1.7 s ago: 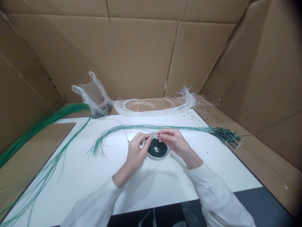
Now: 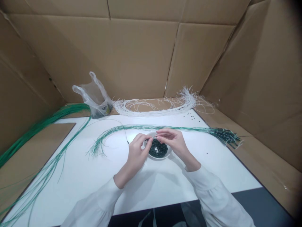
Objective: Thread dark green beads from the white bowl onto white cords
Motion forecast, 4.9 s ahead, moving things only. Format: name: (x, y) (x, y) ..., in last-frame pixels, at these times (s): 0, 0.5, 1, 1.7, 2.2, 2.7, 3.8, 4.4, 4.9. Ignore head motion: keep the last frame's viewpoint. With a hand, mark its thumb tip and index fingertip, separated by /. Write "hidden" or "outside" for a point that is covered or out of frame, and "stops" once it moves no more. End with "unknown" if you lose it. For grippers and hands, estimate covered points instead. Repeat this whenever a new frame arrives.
left hand: (151, 139)/(152, 140) (152, 140)/(154, 141) (151, 139)/(151, 134) (145, 138)/(148, 138) (142, 135)/(143, 136) (150, 139)/(151, 142) (151, 143)/(153, 144) stops
right hand: (158, 139)/(157, 133) (157, 140)/(156, 134) (155, 142)/(151, 136) (160, 146)/(158, 151) (162, 145)/(160, 149) (158, 144)/(156, 143) (160, 141)/(160, 138) stops

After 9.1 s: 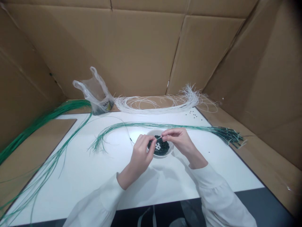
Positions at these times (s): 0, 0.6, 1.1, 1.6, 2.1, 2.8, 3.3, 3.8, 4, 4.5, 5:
left hand: (154, 142)/(156, 143) (154, 142)/(156, 143) (154, 142)/(156, 142) (154, 142)/(156, 143) (154, 141)/(156, 142) (155, 142)/(156, 145) (154, 142)/(156, 143) (155, 141)/(156, 143) (155, 142)/(157, 143) (155, 142)/(156, 143) (149, 142)/(153, 134)
right hand: (162, 140)/(163, 136) (162, 140)/(162, 135) (162, 141)/(162, 136) (161, 139)/(161, 136) (162, 139)/(161, 136) (161, 140)/(160, 136) (162, 139)/(160, 138) (160, 140)/(158, 132) stops

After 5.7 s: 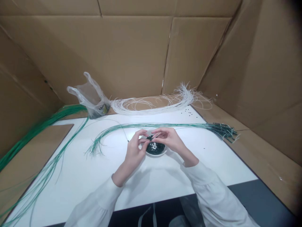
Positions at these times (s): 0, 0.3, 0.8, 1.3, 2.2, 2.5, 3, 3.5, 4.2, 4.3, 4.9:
left hand: (148, 141)/(146, 132) (148, 140)/(145, 132) (127, 129)/(133, 128) (121, 130)/(129, 128) (151, 142)/(155, 140) (150, 141)/(154, 139) (150, 140)/(154, 138) (149, 138)/(151, 139) (145, 136)/(146, 135) stops
right hand: (153, 141)/(152, 134) (155, 137)/(153, 135) (158, 130)/(160, 132) (160, 129)/(161, 131) (153, 138)/(154, 139) (155, 136)/(155, 138) (155, 135)/(155, 137) (156, 134)/(156, 136) (155, 142)/(151, 144) (155, 142)/(152, 144) (156, 140)/(153, 143)

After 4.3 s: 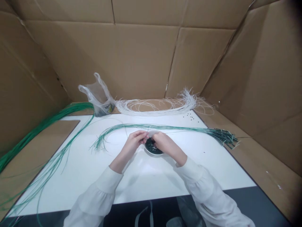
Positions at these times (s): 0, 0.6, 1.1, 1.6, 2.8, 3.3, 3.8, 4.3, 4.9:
left hand: (148, 134)/(149, 134) (147, 133)/(148, 133) (151, 137)/(151, 138) (149, 137)/(150, 139) (150, 138)/(150, 140) stops
right hand: (157, 142)/(154, 144) (158, 140)/(155, 143) (157, 136)/(156, 138) (159, 135)/(156, 132) stops

